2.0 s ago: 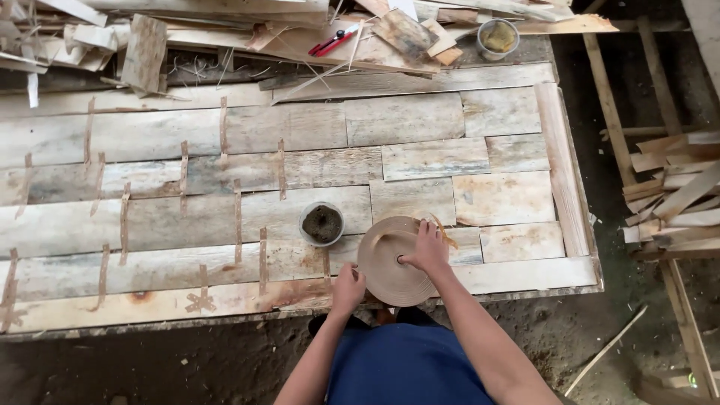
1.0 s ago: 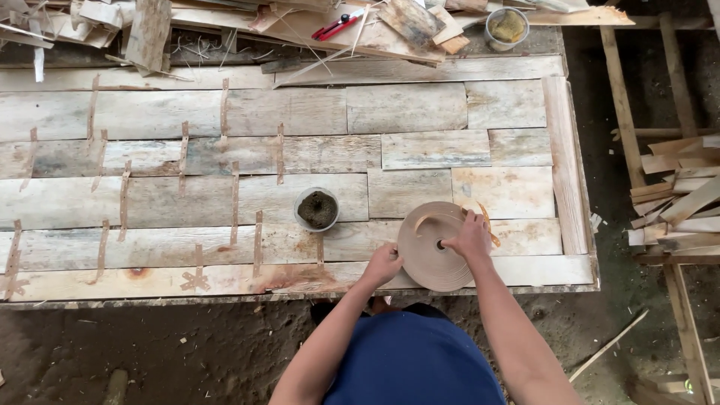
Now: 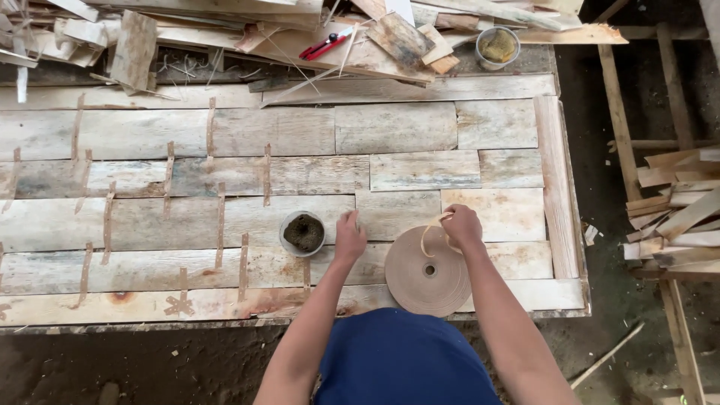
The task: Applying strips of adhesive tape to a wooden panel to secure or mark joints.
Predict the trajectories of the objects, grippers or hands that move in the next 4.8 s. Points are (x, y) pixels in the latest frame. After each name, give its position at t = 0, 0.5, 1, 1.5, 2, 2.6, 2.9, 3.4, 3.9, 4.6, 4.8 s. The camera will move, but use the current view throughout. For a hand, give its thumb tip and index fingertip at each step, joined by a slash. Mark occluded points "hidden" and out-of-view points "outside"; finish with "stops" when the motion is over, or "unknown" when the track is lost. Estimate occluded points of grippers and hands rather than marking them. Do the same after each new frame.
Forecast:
large roll of brown paper tape: (429, 270) (429, 271) (423, 275) (395, 291) stops
left hand: (360, 227)/(359, 211) (359, 225)/(360, 210) (384, 258)/(383, 253) (360, 263)/(360, 259) (357, 250)/(354, 236) (359, 245)/(355, 227) (358, 243)/(355, 226) (361, 242)/(355, 227) (361, 244)/(355, 228) (377, 209)/(368, 190) (381, 210)/(372, 189)
right hand: (449, 220)/(442, 218) (427, 272)/(437, 226) (421, 276)/(435, 232) (393, 293)/(413, 251) (422, 252)/(423, 244) (439, 236)/(440, 231) (439, 235)/(439, 231) (438, 236)/(440, 232) (438, 236)/(440, 233) (467, 192)/(476, 186) (468, 187)/(479, 183)

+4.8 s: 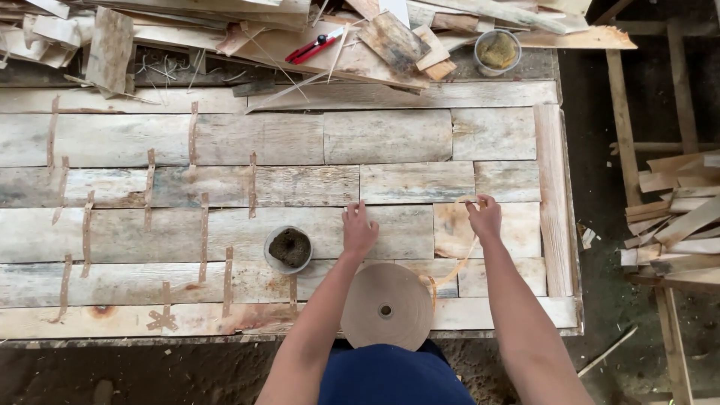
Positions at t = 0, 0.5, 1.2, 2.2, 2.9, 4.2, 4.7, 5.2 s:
left hand: (372, 226)/(363, 203) (372, 224)/(361, 202) (369, 232)/(375, 222) (292, 253)/(282, 232) (182, 218)/(162, 207) (202, 190)/(192, 179) (199, 189)/(189, 178) (206, 189)/(198, 180)
right hand: (463, 204)/(475, 199) (464, 204)/(476, 197) (441, 214)/(427, 220) (320, 287)/(318, 293) (277, 229)/(271, 226) (244, 81)/(241, 78) (240, 81)/(237, 79) (265, 82)/(263, 86)

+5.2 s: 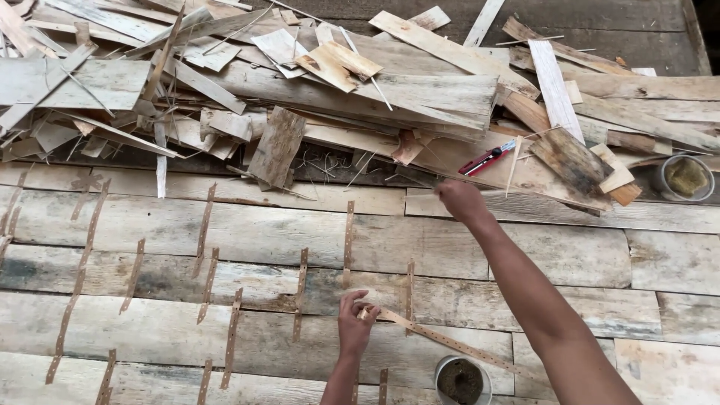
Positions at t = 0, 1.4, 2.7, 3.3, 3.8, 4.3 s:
short torn strip of brown tape: hidden hidden (381, 354) (416, 388) (461, 388) (458, 387)
left hand: (379, 307)/(369, 294) (396, 360)/(378, 331) (403, 362)/(377, 328) outside/(430, 352) (423, 371)/(418, 340) outside/(467, 404)
right hand: (441, 192)/(436, 195) (400, 379)/(397, 369) (511, 347)/(529, 332) outside/(413, 402) (463, 382)/(465, 377) (464, 390)/(465, 389)

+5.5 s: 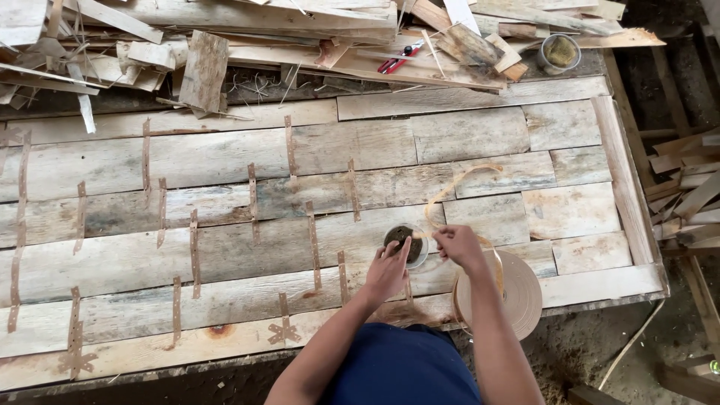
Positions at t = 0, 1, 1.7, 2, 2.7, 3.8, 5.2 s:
short torn strip of brown tape: (420, 235) (356, 115) (337, 95) (336, 99) (336, 102) (336, 101) (335, 109)
left hand: (402, 271)/(409, 238) (332, 167)/(330, 153) (338, 128)/(335, 105) (339, 131)/(332, 110) (337, 128)/(329, 111) (342, 128)/(338, 112) (362, 153)/(351, 153)
right hand: (435, 237)/(438, 237) (365, 113)/(369, 118) (346, 93)/(351, 98) (347, 96)/(351, 100) (345, 105)/(354, 98) (343, 117)/(337, 104) (462, 173)/(468, 175)

